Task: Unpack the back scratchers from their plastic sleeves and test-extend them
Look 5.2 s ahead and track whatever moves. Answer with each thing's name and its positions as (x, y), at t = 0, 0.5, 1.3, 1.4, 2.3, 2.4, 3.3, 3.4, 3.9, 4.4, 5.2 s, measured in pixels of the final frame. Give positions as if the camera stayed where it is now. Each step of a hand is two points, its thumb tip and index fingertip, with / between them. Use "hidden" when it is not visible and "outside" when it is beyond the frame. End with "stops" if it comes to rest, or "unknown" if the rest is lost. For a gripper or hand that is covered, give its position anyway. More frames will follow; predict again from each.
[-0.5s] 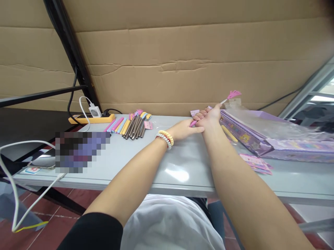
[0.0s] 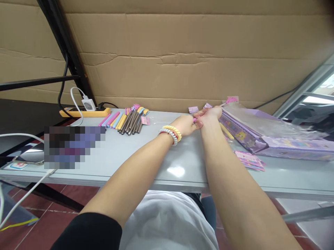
pink telescopic back scratcher: (219, 107) (218, 108) (200, 98) (202, 96) (211, 106) (211, 105) (220, 94) (218, 107) (243, 118) (238, 140) (248, 128)
pink handle grip: (195, 120) (196, 121) hidden hidden hidden hidden (165, 113) (167, 119) (163, 121) (161, 118) hidden
left hand: (205, 124)/(194, 129) (208, 123)/(193, 130) (185, 125)/(185, 121) (186, 124)/(185, 121) (190, 128)/(190, 128) unknown

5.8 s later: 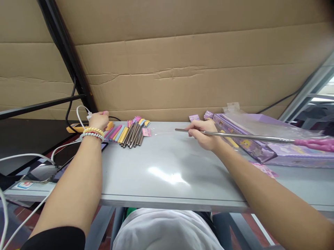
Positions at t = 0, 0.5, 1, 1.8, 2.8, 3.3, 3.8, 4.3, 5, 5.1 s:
pink telescopic back scratcher: (256, 138) (250, 137) (251, 138) (238, 121) (188, 128) (176, 137) (173, 130) (140, 121) (144, 123) (145, 123)
left hand: (108, 114)/(109, 117) (114, 127)/(109, 127) unknown
right hand: (191, 131)/(188, 134) (190, 130)/(187, 133) (190, 130)/(187, 132) (184, 132)/(189, 130) (221, 105)/(215, 114) (189, 117)/(180, 129) (186, 124)/(186, 124) (182, 130)/(182, 134) (181, 135)/(181, 133) (179, 137)/(179, 132)

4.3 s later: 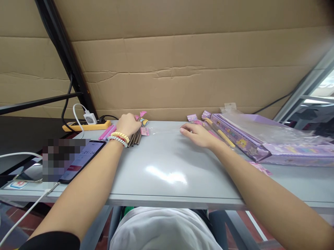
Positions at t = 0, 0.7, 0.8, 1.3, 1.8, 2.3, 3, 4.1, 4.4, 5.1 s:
pink telescopic back scratcher: (138, 120) (142, 122) (143, 122) (141, 126) (140, 130) stops
clear plastic sleeve: (164, 131) (164, 131) (164, 131) (164, 131) (169, 140) (179, 183) (183, 191) (176, 192) (173, 192) (193, 191)
pink label card: (145, 131) (145, 131) (145, 131) (145, 131) (158, 135) (172, 139) hidden (176, 143) (178, 141) (174, 138)
left hand: (139, 124)/(137, 125) (144, 131)/(140, 128) (145, 131)/(141, 128) (143, 131)/(140, 129) (163, 137)/(157, 135) (172, 153)/(174, 149) (180, 166)/(182, 158) (170, 133)/(172, 129) (173, 136)/(174, 134) (172, 136)/(178, 132)
right hand: (180, 130)/(180, 133) (178, 135)/(179, 132) (177, 136)/(177, 131) (175, 140)/(177, 137) (174, 141)/(177, 135) (180, 139)/(181, 136) (180, 147)/(174, 142) (178, 137)/(177, 131) (181, 131)/(186, 125) (176, 136)/(176, 135)

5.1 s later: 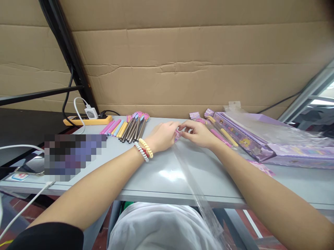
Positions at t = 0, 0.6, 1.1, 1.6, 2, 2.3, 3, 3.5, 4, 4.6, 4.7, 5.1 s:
clear plastic sleeve: (197, 189) (200, 191) (182, 181) (185, 188) (187, 188) (186, 188) (177, 185) (180, 192) (182, 194) (172, 183) stops
pink label card: (177, 135) (178, 133) (178, 135) (181, 133) (182, 130) (182, 129) (193, 125) (240, 153) (241, 162) hidden hidden hidden
left hand: (174, 133)/(180, 130) (176, 131)/(180, 128) (176, 132)/(178, 125) (177, 135)/(180, 124) (177, 134)/(179, 122) (176, 134)/(180, 121) (170, 139)/(178, 133) (168, 136)/(174, 136) (168, 136)/(175, 134) (175, 130)/(183, 129) (175, 132)/(182, 121) (178, 134)/(176, 139)
right hand: (179, 133)/(178, 132) (180, 134)/(178, 136) (182, 133)/(184, 136) (185, 129)/(187, 132) (186, 126)/(187, 128) (188, 124)/(188, 127) (194, 122)/(197, 122) (245, 149)/(248, 151) (254, 163)/(251, 162) (176, 133)/(178, 132) (178, 133)/(181, 136) (179, 137)/(182, 139)

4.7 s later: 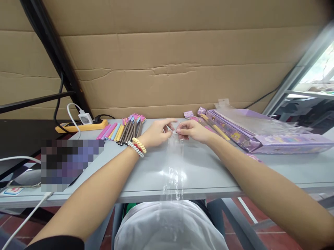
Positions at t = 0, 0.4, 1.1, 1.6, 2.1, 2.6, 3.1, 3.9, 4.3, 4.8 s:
clear plastic sleeve: (173, 179) (173, 180) (174, 160) (171, 140) (162, 123) (158, 112) (239, 39) (261, 118) hidden hidden
left hand: (171, 131)/(177, 119) (174, 132)/(173, 137) (178, 143)/(176, 139) (163, 125)/(159, 116) (157, 117)/(147, 103) (161, 114)/(155, 103) (167, 122)/(164, 106) (167, 130)/(164, 121) (167, 138)/(164, 133) (165, 135)/(162, 134)
right hand: (174, 131)/(177, 134) (175, 135)/(179, 137) (182, 117)/(184, 123) (172, 140)/(175, 130) (172, 147)/(166, 123) (172, 142)/(164, 118) (235, 73)/(246, 42) (239, 113)/(244, 108) (176, 133)/(173, 121) (168, 137)/(166, 132)

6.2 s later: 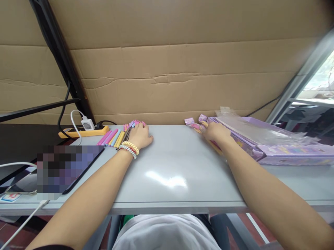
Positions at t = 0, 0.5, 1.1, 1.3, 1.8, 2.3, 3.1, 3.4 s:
pink telescopic back scratcher: (203, 133) (201, 132) (170, 142) (170, 143) (163, 134) (150, 121) (154, 125) (159, 128)
clear plastic sleeve with pink label: (201, 131) (200, 132) (168, 140) (168, 140) (161, 132) (142, 115) stops
left hand: (151, 136)/(147, 130) (155, 139)/(152, 133) (170, 131)/(166, 138) (169, 131)/(166, 135) (162, 122)/(159, 127) (158, 119)/(154, 125) (152, 114)/(151, 121) (149, 111)/(150, 120)
right hand: (202, 132)/(207, 130) (200, 133)/(203, 130) (172, 144)/(174, 146) (169, 143)/(174, 144) (166, 145)/(173, 148) (174, 135)/(173, 130) (176, 141)/(177, 140) (181, 145)/(182, 144)

